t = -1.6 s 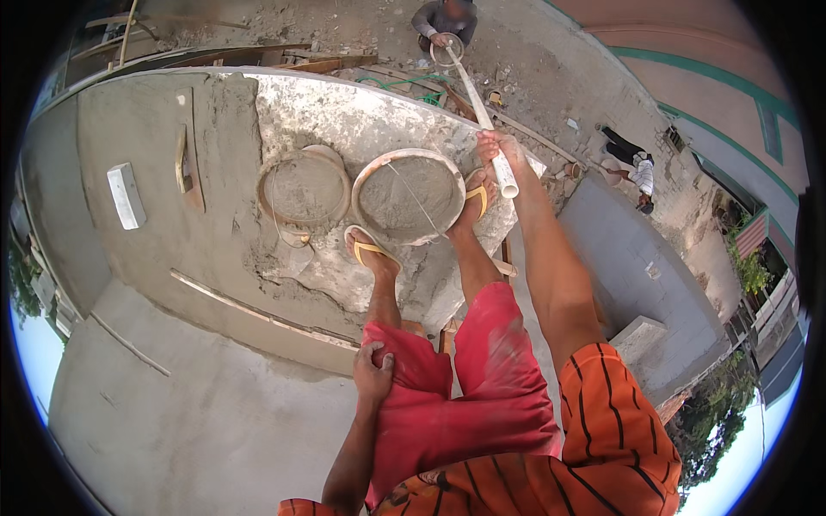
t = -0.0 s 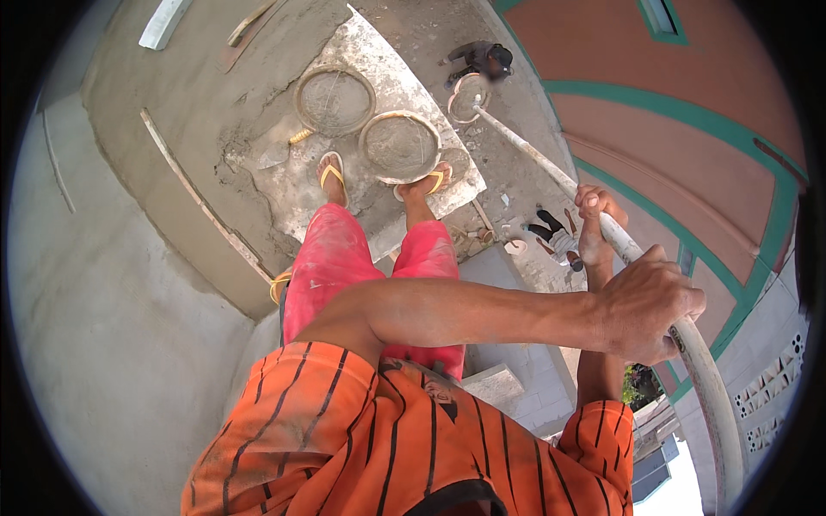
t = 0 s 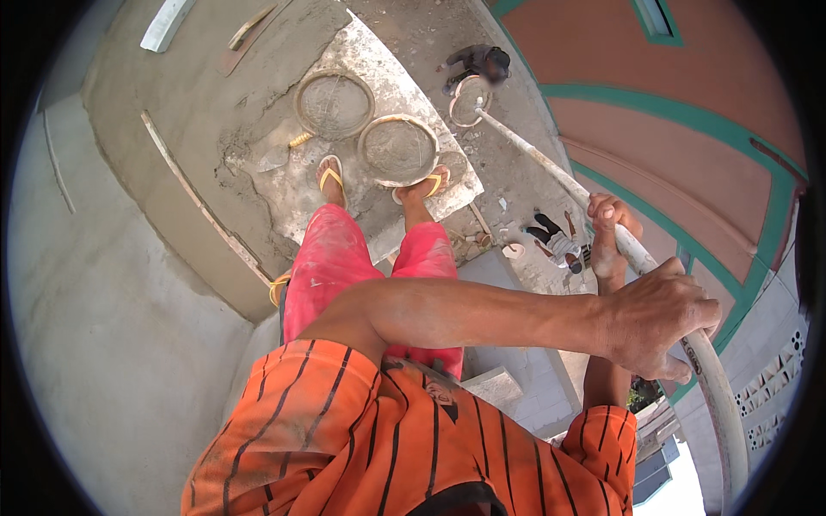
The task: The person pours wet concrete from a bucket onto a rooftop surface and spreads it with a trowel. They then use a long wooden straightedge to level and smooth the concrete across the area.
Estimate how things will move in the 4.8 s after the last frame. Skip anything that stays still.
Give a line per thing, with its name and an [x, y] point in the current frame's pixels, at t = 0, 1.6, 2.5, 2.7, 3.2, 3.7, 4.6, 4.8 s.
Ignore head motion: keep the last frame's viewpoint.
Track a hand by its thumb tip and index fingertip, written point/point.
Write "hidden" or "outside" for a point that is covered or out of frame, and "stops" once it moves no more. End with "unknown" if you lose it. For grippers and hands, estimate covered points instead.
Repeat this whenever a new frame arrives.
long white pipe with elbow hook: [629, 245] [463, 121] [563, 194] [467, 225] [567, 246] [651, 340] [449, 449] [480, 458]
orange mortar bucket with wire handle: [471, 101] [282, 170] [297, 164] stops
left hand: [670, 353]/[696, 314] [329, 193]/[322, 186] [300, 234]/[291, 230] [165, 265]/[158, 272] unknown

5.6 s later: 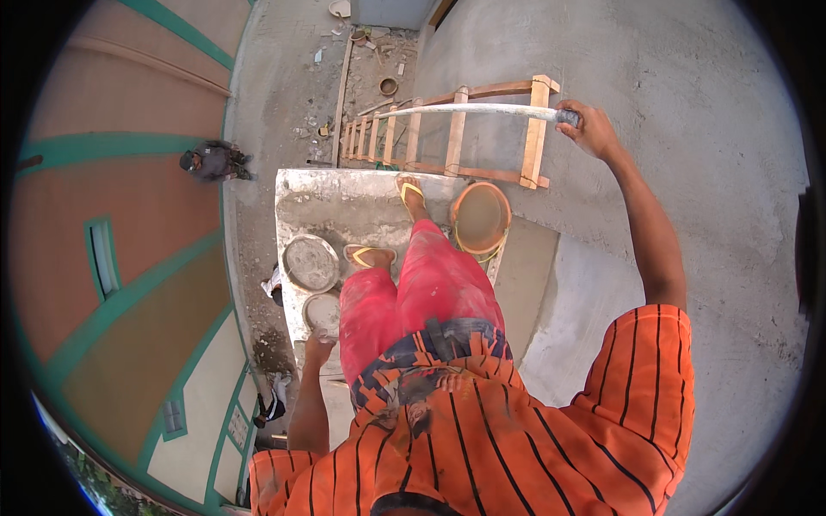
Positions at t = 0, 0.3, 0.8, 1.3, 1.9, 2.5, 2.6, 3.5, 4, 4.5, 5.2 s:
long white pipe with elbow hook: [471, 108] [469, 108] [477, 115] [472, 117] [449, 116] [469, 136] stops
orange mortar bucket with wire handle: [429, 289] [429, 289] [429, 289] [429, 289] [429, 289] [429, 289] [429, 289] [429, 289] [429, 289] [408, 263] [407, 222]
pointed trowel with wooden handle: [385, 308] [385, 308] [385, 308] [385, 308] [385, 308] [385, 308] [385, 308] [385, 308] [385, 308] [376, 260] [388, 326]
left hand: [335, 340]/[325, 329] [337, 341]/[331, 333] [348, 340]/[344, 334] [360, 337]/[355, 332] [380, 340]/[381, 337] [427, 331]/[426, 327] [435, 331]/[433, 326] [419, 287]/[419, 285] [409, 304]/[415, 311] [408, 296]/[407, 293] [416, 346]/[424, 340]
right hand: [558, 126]/[557, 105] [551, 127]/[548, 110] [547, 136]/[544, 120] [564, 136]/[553, 122] [554, 143]/[542, 114] [465, 140]/[449, 133] [425, 131]/[408, 128] [308, 295]/[309, 294] [359, 296]/[359, 303] [375, 239]/[365, 243] [341, 270]/[343, 263]

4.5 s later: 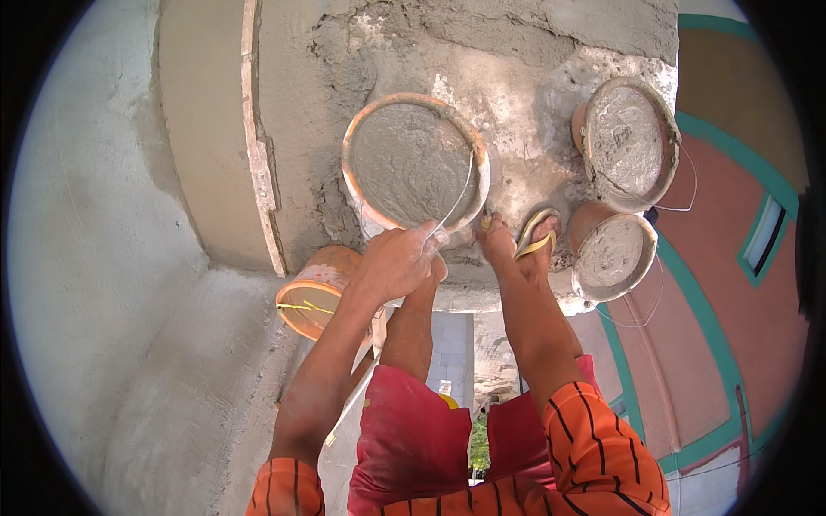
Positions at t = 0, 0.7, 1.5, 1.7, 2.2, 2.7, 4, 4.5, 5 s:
orange mortar bucket with wire handle: [414, 165] [438, 293] [355, 123] [341, 117] [344, 48] [312, 63] [483, 13] [498, 15] [445, 68]
left hand: [433, 247]/[432, 236] [422, 288]/[392, 300] [302, 117]/[314, 117] [300, 134]/[310, 131] [312, 73]/[319, 72] [275, 109]/[288, 108] [388, 10]/[390, 8] outside [372, 40]/[349, 52]
right hand: [477, 229]/[493, 214] [551, 220]/[542, 218] [390, 111]/[420, 73] [352, 91]/[376, 52] [294, 10]/outside [342, 31]/outside [619, 17]/outside [593, 42]/[603, 25] [551, 167]/[536, 146]

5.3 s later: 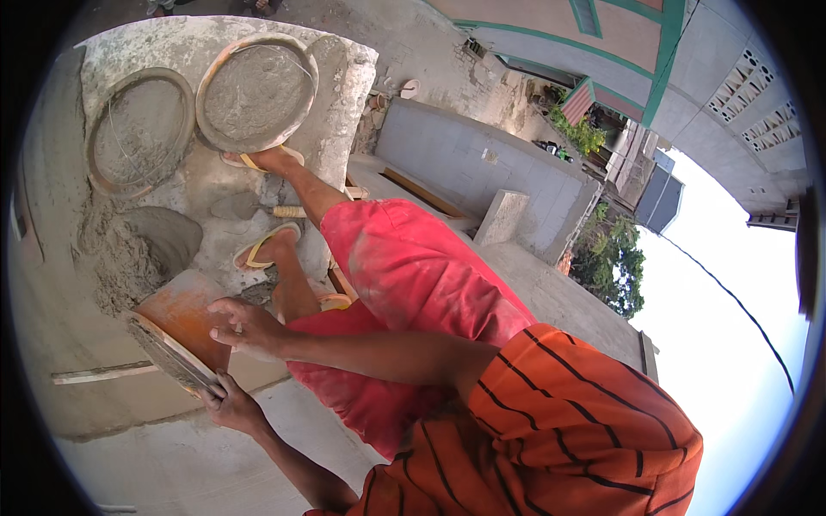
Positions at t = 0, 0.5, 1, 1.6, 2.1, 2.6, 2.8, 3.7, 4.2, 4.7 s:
orange mortar bucket with wire handle: [183, 329] [216, 282] [227, 314] [204, 328] stops
cement-crusted orange bucket with wire handle: [139, 132] [139, 132] [123, 153] [244, 313] [143, 186] [126, 193] [120, 183] [86, 100] [88, 90] [116, 363]
left hand: [220, 371]/[227, 391] [235, 360]/[242, 377] [266, 335]/[257, 335] [206, 314]/[198, 276] [168, 255]/[164, 217] [97, 288]/[107, 257] [87, 274]/[93, 259] unknown
right hand: [211, 332]/[209, 307] [235, 262]/[238, 231] [105, 182]/[120, 184] [157, 443]/[151, 409] [96, 196]/[93, 175] [87, 144]/[99, 130] [98, 124]/[110, 119] [121, 69]/[121, 84] [122, 54]/[121, 71] [65, 335]/[60, 326]

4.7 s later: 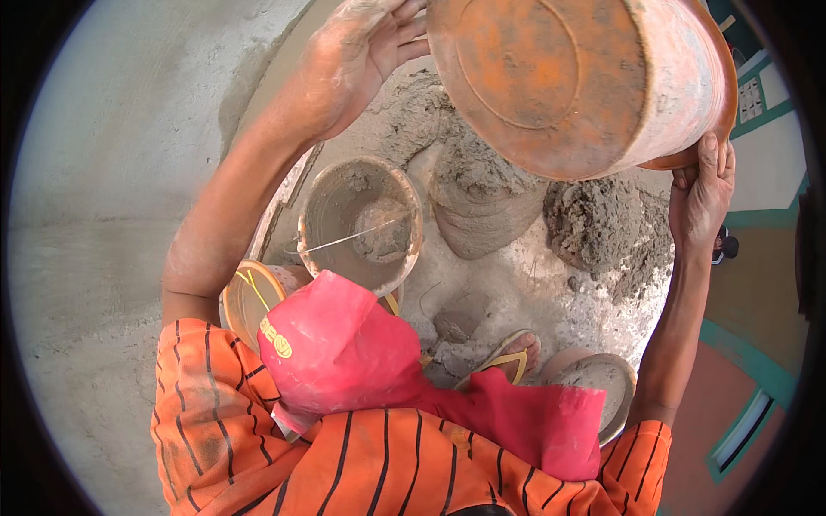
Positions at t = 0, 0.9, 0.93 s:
cement-crusted orange bucket with wire handle: [581, 77] [328, 246] [334, 244]
left hand: outside [252, 197]/[269, 198] [258, 199]/[270, 199]
right hand: [712, 125]/[706, 123] [448, 298]/[409, 280] [456, 296]/[419, 270]

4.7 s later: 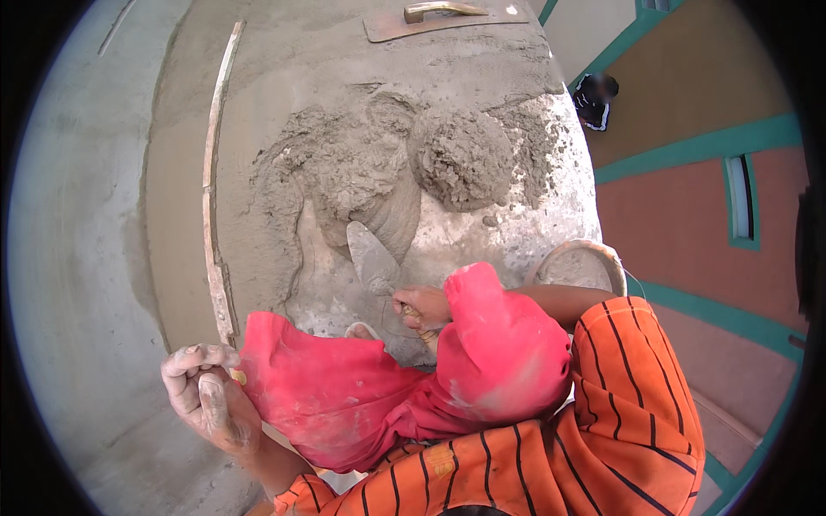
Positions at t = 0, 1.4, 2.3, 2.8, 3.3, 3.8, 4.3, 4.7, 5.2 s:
pointed trowel with wooden handle: [381, 271] [496, 151] [532, 116] [533, 138] [498, 115] [542, 123] [523, 143] [490, 182] [429, 203]
left hand: [211, 384]/[191, 348] [343, 366]/[325, 318] [354, 346]/[333, 303] [351, 316]/[327, 281] [340, 297]/[328, 267] [345, 314]/[332, 280] [355, 328]/[342, 284] [363, 377]/[353, 322] [365, 418]/[363, 357]
right hand: [405, 324]/[392, 307] [499, 170]/[507, 177] [526, 128]/[535, 137] [551, 166]/[555, 162] [514, 136]/[519, 139] [551, 139]/[556, 146] [531, 156]/[533, 171] [491, 198]/[488, 213] [437, 232]/[434, 247]

